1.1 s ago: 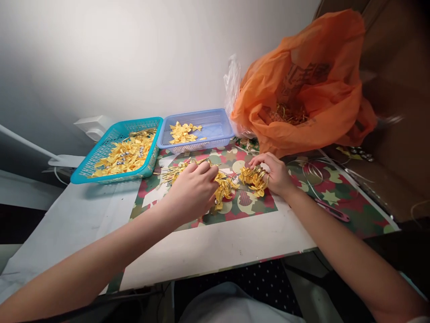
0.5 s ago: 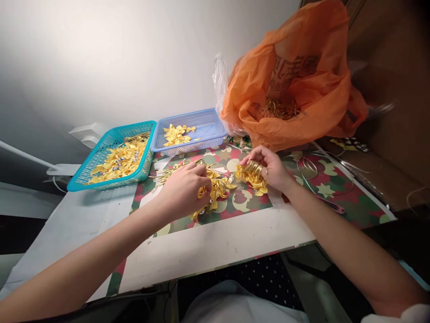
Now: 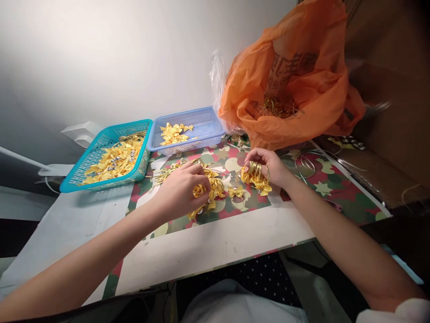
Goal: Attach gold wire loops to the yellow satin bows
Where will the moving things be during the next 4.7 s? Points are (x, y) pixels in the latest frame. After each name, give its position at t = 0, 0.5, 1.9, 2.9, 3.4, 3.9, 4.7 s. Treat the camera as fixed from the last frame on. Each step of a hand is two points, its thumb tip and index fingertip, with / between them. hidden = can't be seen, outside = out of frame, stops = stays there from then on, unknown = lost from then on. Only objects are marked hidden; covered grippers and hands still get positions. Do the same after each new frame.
bunch of yellow bows with gold wire loops: (256, 177) (266, 193) (255, 197) (239, 196) (234, 203) (221, 202) (218, 201)
right hand: (244, 167)/(249, 163) (247, 192)/(246, 187) (239, 192)/(243, 191) (236, 186)/(226, 187) (223, 196)/(227, 195) (218, 193)/(213, 192) (217, 190)/(209, 189)

